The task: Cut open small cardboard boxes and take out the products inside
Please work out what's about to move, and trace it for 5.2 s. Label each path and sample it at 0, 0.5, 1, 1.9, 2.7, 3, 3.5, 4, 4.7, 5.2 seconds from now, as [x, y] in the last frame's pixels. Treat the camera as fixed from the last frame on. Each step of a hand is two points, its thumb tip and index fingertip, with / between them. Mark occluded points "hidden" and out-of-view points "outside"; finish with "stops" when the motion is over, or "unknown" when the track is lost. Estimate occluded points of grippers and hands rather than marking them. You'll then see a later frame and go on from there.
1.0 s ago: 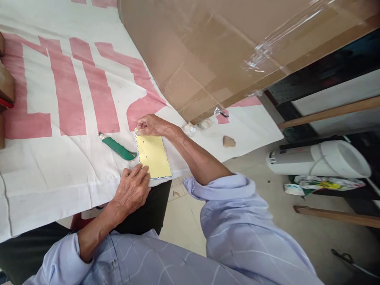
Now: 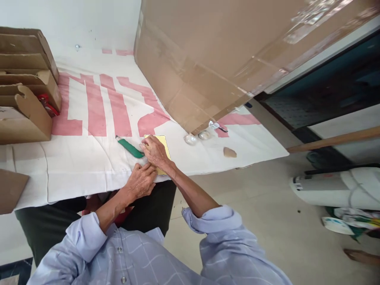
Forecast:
small taped cardboard box: [9, 190] [9, 190] [9, 190] [67, 173] [97, 166] [102, 163] [104, 162] [104, 167] [107, 167] [110, 168]
green utility knife: [130, 147] [129, 148] [149, 152] [128, 157] hidden hidden hidden hidden hidden hidden
small white sticker: hidden hidden hidden hidden hidden [56, 188] [68, 182] [82, 198] [90, 182] [92, 178]
left hand: [154, 183]/[157, 177] [152, 191]/[157, 185] [103, 200]/[107, 191] outside [61, 220]/[43, 179] [70, 225]/[47, 178] [81, 227]/[56, 182] [109, 215]/[80, 176] [111, 214]/[89, 178] [114, 213]/[94, 179]
right hand: [142, 146]/[141, 145] [133, 154]/[133, 152] [151, 157]/[153, 155] [128, 161]/[128, 155] [113, 169]/[113, 151] [121, 165]/[118, 150] [125, 164]/[121, 153] [84, 194]/[79, 191] [88, 183]/[87, 177] [91, 177]/[89, 171]

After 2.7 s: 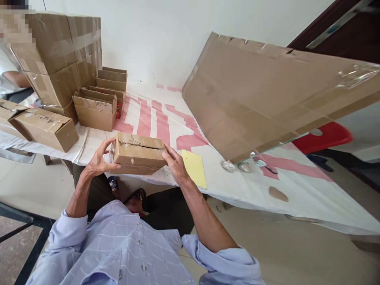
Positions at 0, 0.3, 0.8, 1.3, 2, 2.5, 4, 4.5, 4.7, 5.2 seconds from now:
small taped cardboard box: [140, 154] [144, 153] [146, 152] [151, 150] [153, 152] [155, 154] stops
small white sticker: hidden [119, 150] [128, 149] [150, 147] [153, 144] [155, 143] [156, 141] hidden hidden hidden
left hand: [121, 166]/[116, 140] [129, 168]/[122, 139] [136, 171]/[129, 141] [156, 171]/[150, 138] [158, 171]/[156, 139] [160, 171]/[159, 140] stops
right hand: [161, 150]/[160, 142] [166, 151]/[163, 144] [169, 151]/[164, 147] [156, 142]/[148, 144] [154, 141]/[150, 142] [157, 139]/[151, 140] [158, 140]/[153, 142] stops

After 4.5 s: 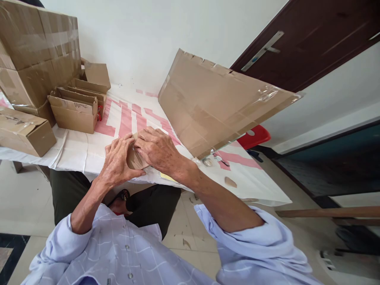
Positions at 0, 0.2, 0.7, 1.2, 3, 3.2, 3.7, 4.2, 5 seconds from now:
small taped cardboard box: [137, 156] [137, 156] [136, 156] [132, 151] [121, 145] stops
small white sticker: hidden hidden hidden [164, 134] [192, 151] [189, 157] [178, 159] [175, 152] [169, 153]
right hand: [137, 144]/[133, 146] [137, 143]/[133, 146] [138, 142]/[134, 146] [163, 131]/[164, 137] [192, 149]/[190, 152] [190, 153]/[188, 157] [180, 157]/[178, 160] [176, 151]/[175, 154] [171, 152]/[170, 154]

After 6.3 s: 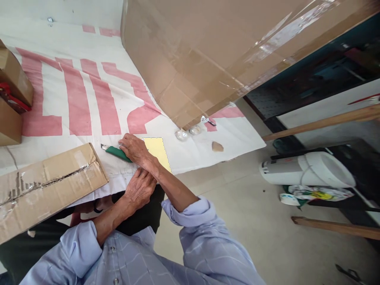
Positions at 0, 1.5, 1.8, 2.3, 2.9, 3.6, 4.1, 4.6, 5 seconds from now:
left hand: [150, 185]/[156, 176] [148, 184]/[156, 174] [148, 184]/[156, 174] [148, 184]/[156, 174] [149, 183]/[156, 174] [148, 184]/[156, 174] [147, 184]/[156, 174] [147, 184]/[155, 172] [149, 193]/[155, 181]
right hand: [120, 146]/[119, 149] [151, 138]/[149, 138] [152, 136]/[149, 138] [152, 139]/[149, 144] [148, 141]/[145, 146] [148, 140]/[144, 145] [147, 142]/[142, 145] [154, 145]/[148, 140] [139, 152]/[132, 147]

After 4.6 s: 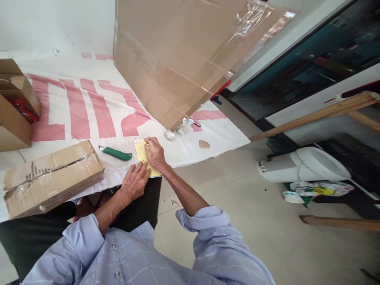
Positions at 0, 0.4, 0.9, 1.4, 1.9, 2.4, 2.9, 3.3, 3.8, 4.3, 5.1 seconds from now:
small taped cardboard box: [53, 178] [53, 178] [64, 183] [65, 184] [67, 186] [67, 189] [71, 183] [70, 187] [68, 184] [70, 188] [73, 186]
green utility knife: [116, 153] [116, 153] [116, 153] [115, 156] [93, 163] [75, 174] [120, 154] [118, 158] hidden hidden [113, 215]
purple soft product pack: hidden hidden hidden hidden hidden hidden [53, 219] [53, 219] [53, 219] [53, 219] [67, 194]
left hand: [142, 181]/[149, 170] [144, 188]/[149, 177] [15, 201]/[12, 195] [30, 203]/[33, 186] [36, 210]/[32, 182] [38, 214]/[32, 186] [46, 214]/[32, 176] [8, 207]/[33, 176] [36, 208]/[35, 171] [55, 224]/[36, 174] [55, 223]/[35, 171]
right hand: [146, 145]/[141, 141] [131, 148]/[125, 145] [90, 170]/[88, 157] [116, 161]/[118, 161] [93, 165]/[104, 164] [71, 176]/[92, 169] [119, 150]/[126, 145] [123, 156]/[121, 155] [94, 189]/[91, 186] [85, 196]/[86, 192] [89, 173]/[87, 171]

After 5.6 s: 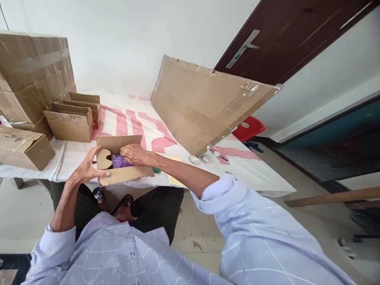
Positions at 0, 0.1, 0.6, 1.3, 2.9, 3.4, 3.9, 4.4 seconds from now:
purple soft product pack: [122, 162] [123, 157] [137, 139] [119, 154] [116, 121] [116, 106] [90, 129] [75, 141]
left hand: [111, 173]/[104, 146] [110, 171]/[104, 145] [119, 162]/[108, 126] [110, 174]/[95, 129] [108, 127]/[105, 128] [99, 109]/[102, 117] unknown
right hand: [125, 156]/[125, 159] [127, 151]/[126, 154] [142, 126]/[143, 129] [131, 180]/[131, 136] [132, 110]/[120, 120] [135, 98]/[121, 105] [129, 147]/[130, 129] [136, 153]/[139, 155]

